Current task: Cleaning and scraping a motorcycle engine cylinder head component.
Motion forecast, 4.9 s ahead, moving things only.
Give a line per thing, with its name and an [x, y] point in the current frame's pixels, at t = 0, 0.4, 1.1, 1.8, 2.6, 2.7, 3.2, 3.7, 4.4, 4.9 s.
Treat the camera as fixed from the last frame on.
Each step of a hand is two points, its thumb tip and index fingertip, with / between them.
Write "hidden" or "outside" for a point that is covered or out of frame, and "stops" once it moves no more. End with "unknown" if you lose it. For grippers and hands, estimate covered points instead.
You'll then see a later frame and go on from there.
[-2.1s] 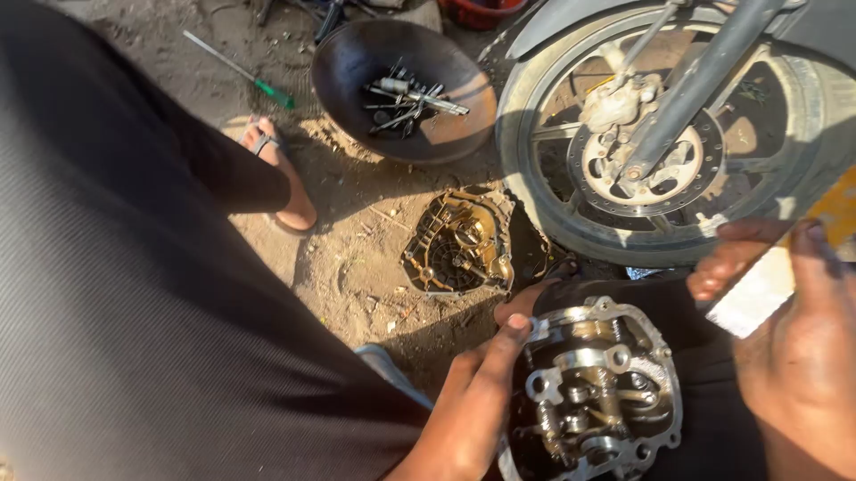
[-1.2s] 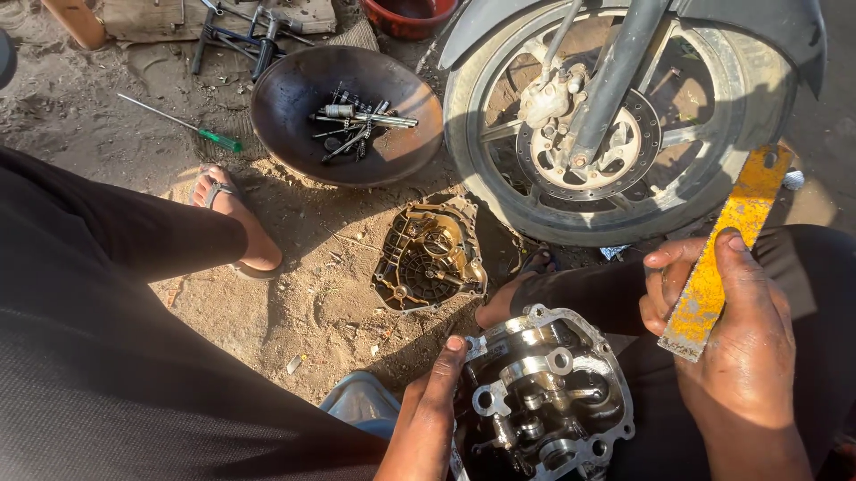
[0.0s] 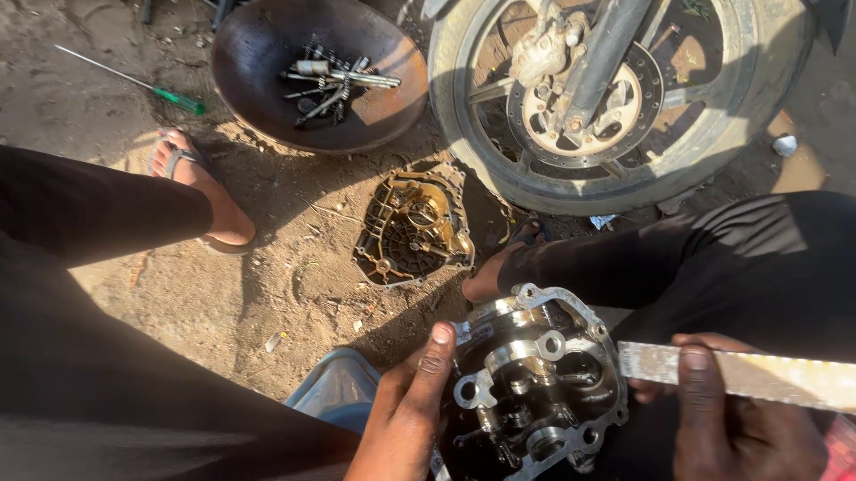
yellow hacksaw blade: [746, 375] [734, 357] [711, 379] [712, 386] [719, 363] [712, 367] [725, 390] [720, 346] [745, 393] [743, 345]
left hand: [441, 323]/[478, 340] [447, 333]/[477, 348] [452, 339]/[486, 342] [459, 341]/[488, 332] [492, 368]/[487, 335] [489, 364]/[482, 338] [513, 376]/[482, 337] [518, 386]/[481, 341] [496, 367]/[480, 339] [490, 364]/[485, 330]
right hand: [699, 352]/[683, 347] [670, 339]/[662, 338] [652, 354]/[646, 350] [660, 350]/[668, 347] [686, 332]/[682, 338] [684, 334]/[691, 338] [674, 350]/[692, 354] [679, 325]/[671, 328] [668, 340]/[670, 339] [681, 332]/[674, 334]

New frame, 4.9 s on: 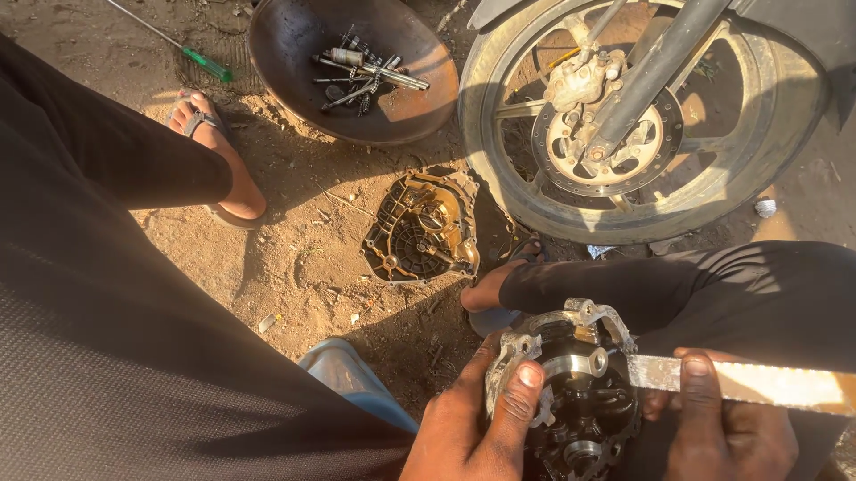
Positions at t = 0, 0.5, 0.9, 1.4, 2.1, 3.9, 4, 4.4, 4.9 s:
silver cylinder head cover with rocker arms: [566, 390] [568, 388] [568, 388] [565, 389] [563, 392] [421, 427] [415, 430] [425, 414] [422, 416]
yellow hacksaw blade: [753, 383] [752, 407] [748, 408] [751, 409] [763, 386] [659, 437] [653, 455] [642, 428] [637, 399]
left hand: [525, 364]/[509, 331] [527, 361]/[501, 338] [525, 361]/[509, 332] [519, 357]/[503, 336] [510, 352]/[517, 331] [486, 335]/[477, 329] [491, 342]/[480, 336] [490, 370]/[463, 329] [463, 368]/[462, 344]
right hand: [696, 363]/[686, 364] [679, 363]/[674, 365] [699, 370]/[696, 366] [701, 372]/[700, 374] [705, 362]/[707, 349] [622, 439]/[625, 435] [614, 446]/[616, 440] [573, 450]/[578, 447] [569, 425]/[580, 406]

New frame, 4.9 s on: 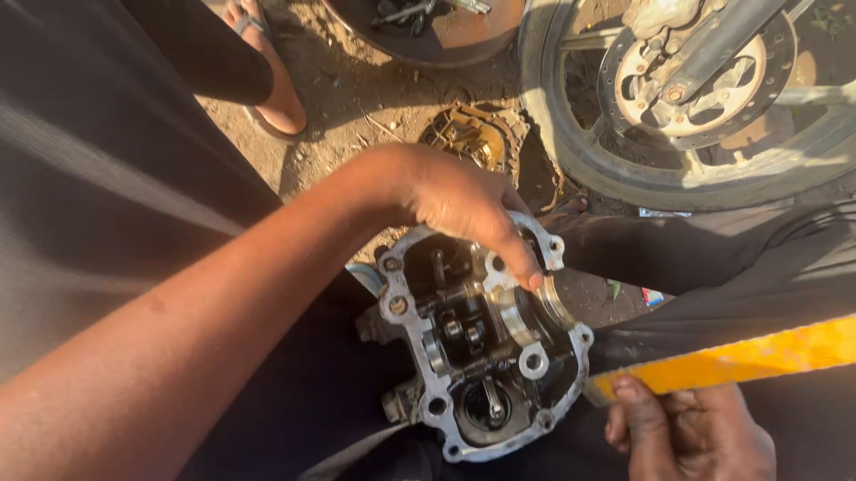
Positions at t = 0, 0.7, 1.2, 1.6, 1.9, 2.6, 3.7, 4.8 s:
silver cylinder head cover with rocker arms: [477, 339] [484, 332] [482, 331] [481, 328] [476, 321] [474, 325] [468, 318] [478, 328]
yellow hacksaw blade: [729, 363] [709, 349] [721, 344] [743, 345] [704, 338] [674, 338] [696, 342] [723, 329]
left hand: [533, 293]/[526, 278] [536, 288]/[533, 273] [535, 285]/[529, 265] [534, 281]/[522, 261] [533, 277]/[523, 266] [531, 279]/[527, 262] [523, 268]/[514, 265] [528, 283]/[531, 262]
right hand: [637, 379]/[653, 362] [631, 379]/[639, 357] [631, 385]/[637, 363] [628, 377]/[630, 360] [624, 375]/[631, 344] [609, 379]/[611, 358] [609, 379]/[625, 337] [622, 356]/[625, 340]

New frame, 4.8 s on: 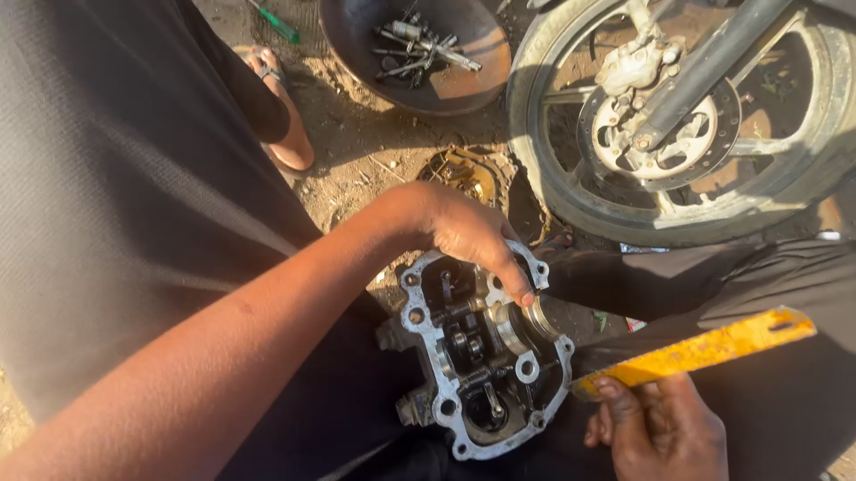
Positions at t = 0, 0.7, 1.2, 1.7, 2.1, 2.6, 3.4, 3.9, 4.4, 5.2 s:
silver cylinder head cover with rocker arms: [481, 350] [480, 346] [482, 348] [481, 347] [481, 354] [485, 357] [490, 350] [494, 339] [497, 338] [501, 351]
yellow hacksaw blade: [694, 353] [684, 344] [702, 323] [703, 353] [715, 349] [699, 343] [689, 367] [683, 385] [642, 344] [692, 355]
left hand: [526, 309]/[527, 293] [525, 306]/[519, 292] [527, 307]/[521, 288] [523, 308]/[523, 288] [527, 311]/[527, 296] [527, 317]/[519, 289] [528, 306]/[524, 296] [531, 297]/[531, 289] [538, 303]/[514, 293] [541, 320]/[540, 293]
right hand: [609, 378]/[611, 363] [613, 381]/[616, 364] [612, 351]/[611, 336] [605, 362]/[606, 357] [608, 358]/[606, 348] [607, 362]/[613, 343] [603, 380]/[623, 345] [598, 389]/[624, 360] [581, 386]/[589, 345] [606, 401]/[609, 374]

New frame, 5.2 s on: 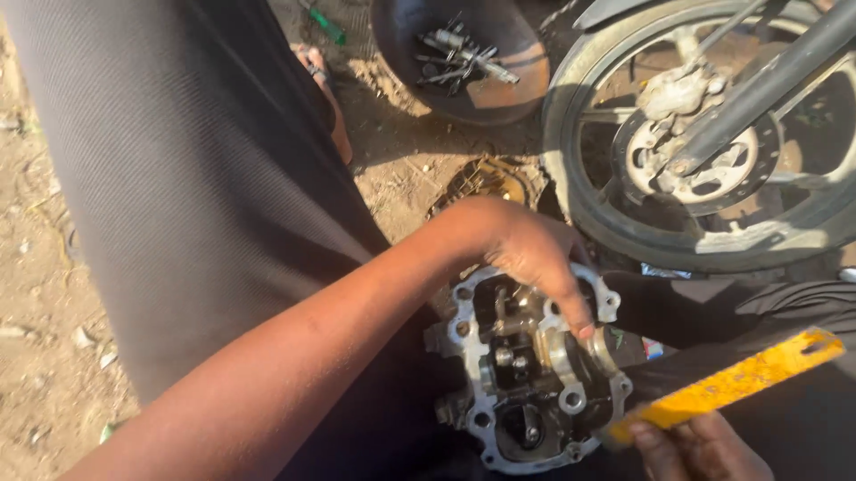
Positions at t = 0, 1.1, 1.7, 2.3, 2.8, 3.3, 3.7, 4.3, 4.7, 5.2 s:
yellow hacksaw blade: [725, 387] hidden [547, 457] [546, 451] [537, 452] stops
left hand: [583, 342]/[576, 312] [580, 322]/[566, 302] [578, 321]/[564, 296] [579, 321]/[569, 296] [576, 326]/[559, 299] [579, 321]/[562, 301] [571, 320]/[562, 309] [576, 323]/[561, 307] [569, 325]/[552, 310] [570, 322]/[559, 306]
right hand: [629, 425]/[632, 398] [623, 443]/[617, 422] outside/[552, 471] [569, 464]/[562, 446] [579, 443]/[538, 410] [583, 409]/[559, 375] [567, 377]/[516, 342] [593, 447]/[546, 413] [571, 384]/[518, 346] [600, 431]/[564, 389]

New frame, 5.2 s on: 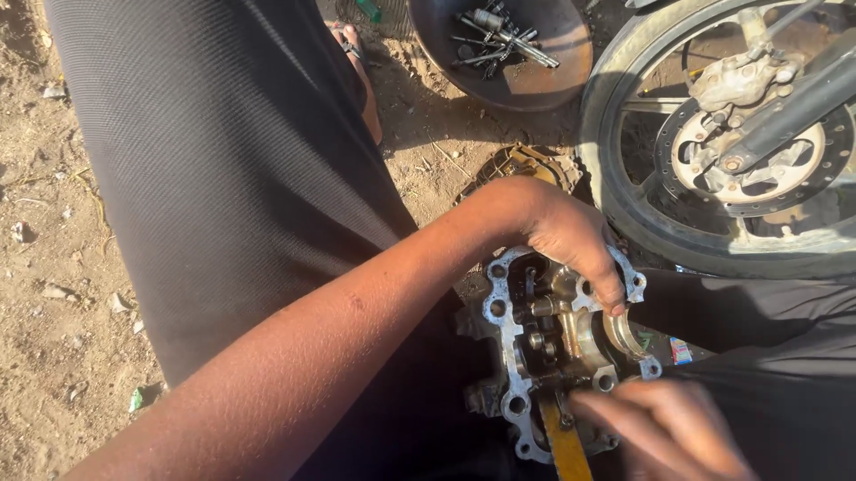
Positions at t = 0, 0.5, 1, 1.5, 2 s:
right hand: [633, 431]/[597, 386] [636, 389]/[588, 338] [619, 446]/[577, 405] [624, 445]/[581, 402] [555, 452]/[566, 434]

